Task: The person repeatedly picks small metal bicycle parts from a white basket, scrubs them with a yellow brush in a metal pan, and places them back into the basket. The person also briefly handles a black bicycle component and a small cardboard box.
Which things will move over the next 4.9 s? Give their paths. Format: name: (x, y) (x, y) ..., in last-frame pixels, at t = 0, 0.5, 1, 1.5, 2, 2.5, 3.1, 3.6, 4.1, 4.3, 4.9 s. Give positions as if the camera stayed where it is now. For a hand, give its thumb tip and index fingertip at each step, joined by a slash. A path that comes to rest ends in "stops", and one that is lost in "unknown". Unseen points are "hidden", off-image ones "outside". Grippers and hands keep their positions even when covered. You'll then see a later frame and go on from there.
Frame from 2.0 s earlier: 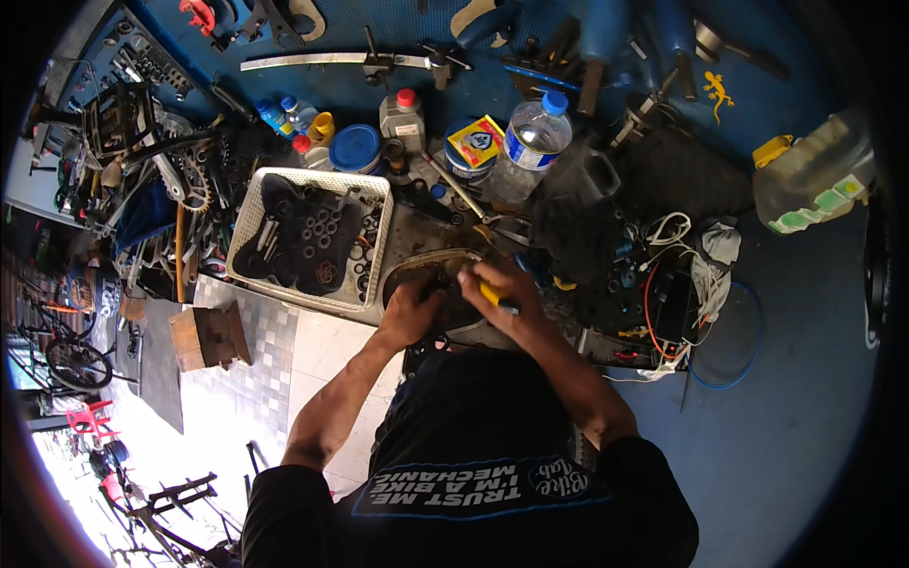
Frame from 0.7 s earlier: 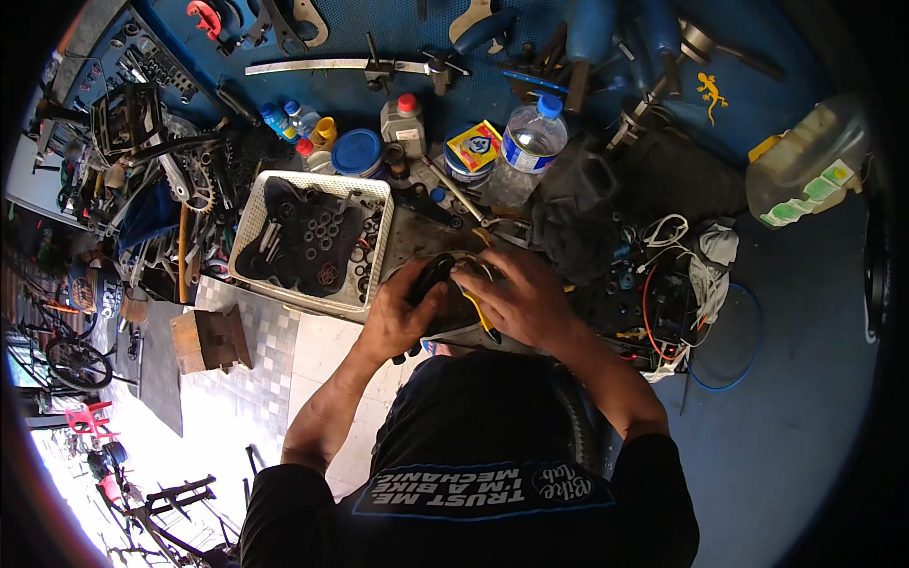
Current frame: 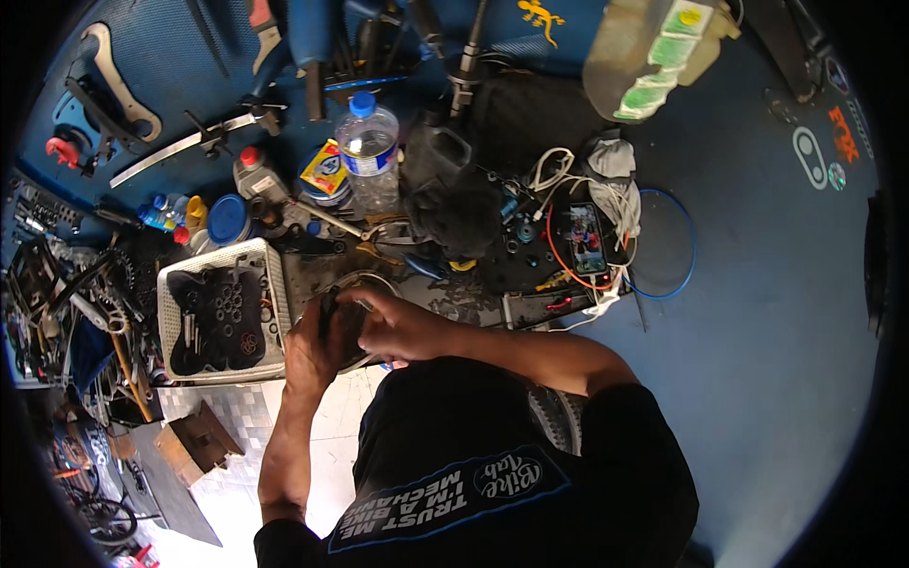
black bicycle suspension link: (328, 315) (336, 316) (336, 313) (336, 315) (342, 310) (341, 303) (350, 313) (361, 323) (356, 367) (353, 368) (330, 375)
left hand: (337, 314)/(326, 291) (342, 315)/(333, 295) (344, 312)/(334, 288) (343, 313)/(333, 291) (318, 282)/(317, 270) (291, 292)/(284, 278) (307, 300)/(305, 287) (338, 316)/(334, 304) (324, 370)/(320, 358) (321, 367)/(319, 361) (322, 376)/(331, 355)
right hand: (364, 339)/(339, 306) (366, 325)/(348, 290) (368, 332)/(351, 299) (363, 337)/(350, 298) (355, 354)/(350, 283) (366, 341)/(355, 276) (376, 349)/(364, 295) (382, 350)/(380, 325) (383, 379)/(373, 359) (377, 385)/(365, 367) (399, 327)/(370, 288)

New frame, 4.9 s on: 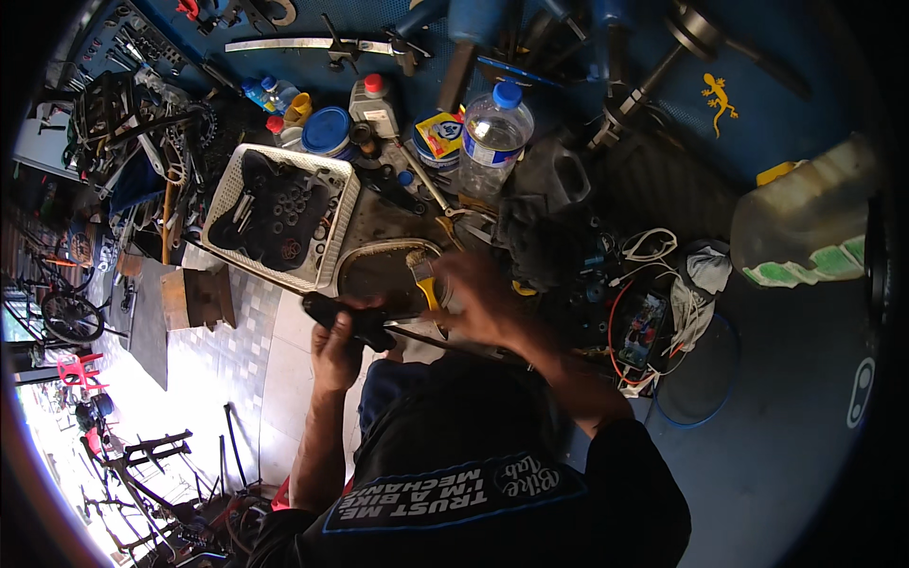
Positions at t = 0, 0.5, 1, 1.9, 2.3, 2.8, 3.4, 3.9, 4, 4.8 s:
black bicycle suspension link: (348, 321) (289, 336) (267, 327) (224, 325) (218, 325) (213, 328) (211, 377) (177, 382) (161, 379) (124, 318)
dark crumpled rag: (545, 246) (593, 277) (557, 292) (432, 338) (432, 338) (432, 338) hidden hidden hidden hidden
dark cylindrical metal tool: hidden hidden (515, 207) (224, 309) (213, 313) (285, 288) (237, 277) hidden hidden hidden
left hand: (340, 318)/(359, 304) (284, 318)/(305, 314) (272, 324)/(278, 287) (233, 330)/(226, 287) (226, 333)/(211, 289) (221, 336)/(214, 304) (202, 363)/(200, 343) (171, 374)/(169, 357) (156, 370)/(154, 353) (121, 311)/(125, 303)
right hand: (435, 312)/(429, 263) (549, 242)/(567, 237) (518, 212)/(521, 197) (224, 324)/(232, 302) (213, 326)/(221, 305) (272, 299)/(286, 278) (240, 286)/(235, 269) (261, 245)/(253, 234) (262, 245)/(260, 234) (126, 219)/(124, 201)

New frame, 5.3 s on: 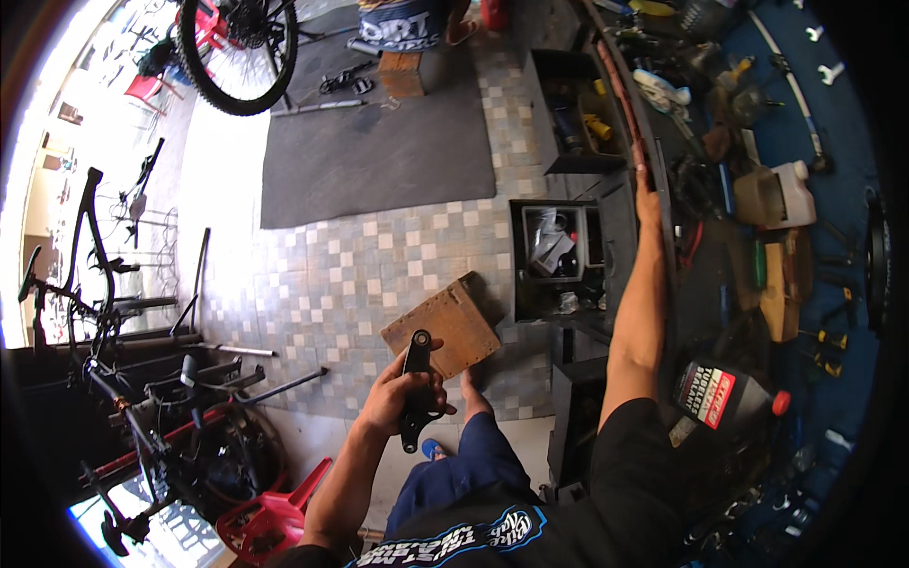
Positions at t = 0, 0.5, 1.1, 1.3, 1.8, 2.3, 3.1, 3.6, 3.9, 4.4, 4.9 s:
black bicycle suspension link: (416, 389) (413, 377) (395, 380) (386, 389) (375, 382) (343, 419) (293, 516) (294, 519) (290, 524) (286, 554) (318, 551)
dark cylindrical metal tool: hidden hidden hidden hidden hidden (457, 362) (305, 536) (308, 542) (299, 543) outside outside
left hand: (424, 379)/(437, 342) (430, 374)/(430, 328) (414, 380)/(411, 332) (401, 381)/(406, 334) (385, 372)/(396, 324) (356, 416)/(353, 361) (303, 522)/(285, 496) (307, 528)/(295, 502) (301, 532)/(290, 505) (296, 564)/(287, 536) (329, 560)/(333, 536)
right hand: (636, 164)/(651, 162) (634, 178)/(652, 168) (644, 193)/(658, 178) (643, 184)/(656, 182) (645, 194)/(669, 190) (454, 361)/(461, 341) (305, 546)/(318, 535) (306, 549)/(322, 544) (298, 548)/(311, 545) outside outside

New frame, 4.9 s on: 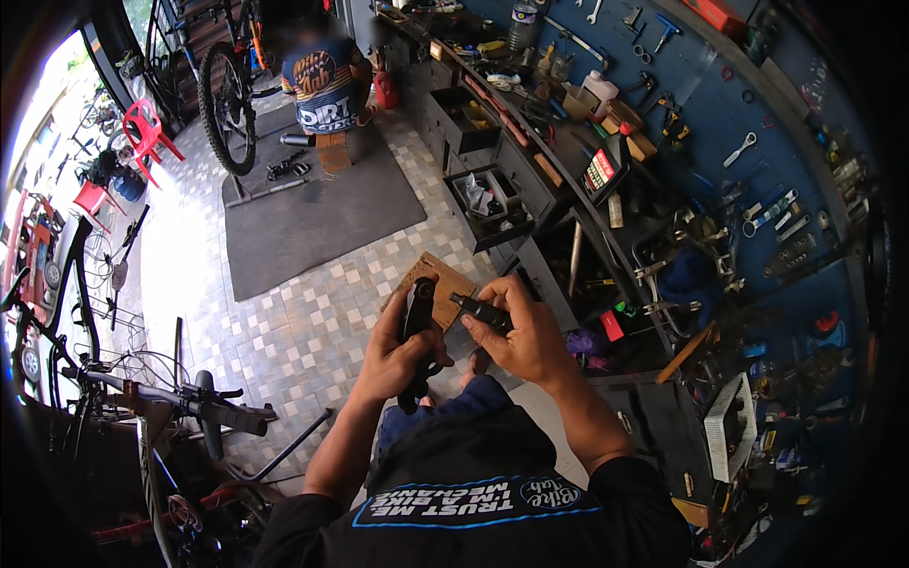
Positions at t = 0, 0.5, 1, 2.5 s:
black bicycle suspension link: (416, 338) (425, 310) (411, 310) (426, 275)
dark cylindrical metal tool: (481, 311) (469, 277) (443, 288) hidden
left hand: (431, 334)/(428, 278) (439, 314)/(442, 258) (417, 320)/(419, 263) (430, 270)/(424, 261)
right hand: (464, 319)/(481, 291) (462, 287)/(473, 276) (438, 299)/(456, 289) (521, 149)/(519, 137)

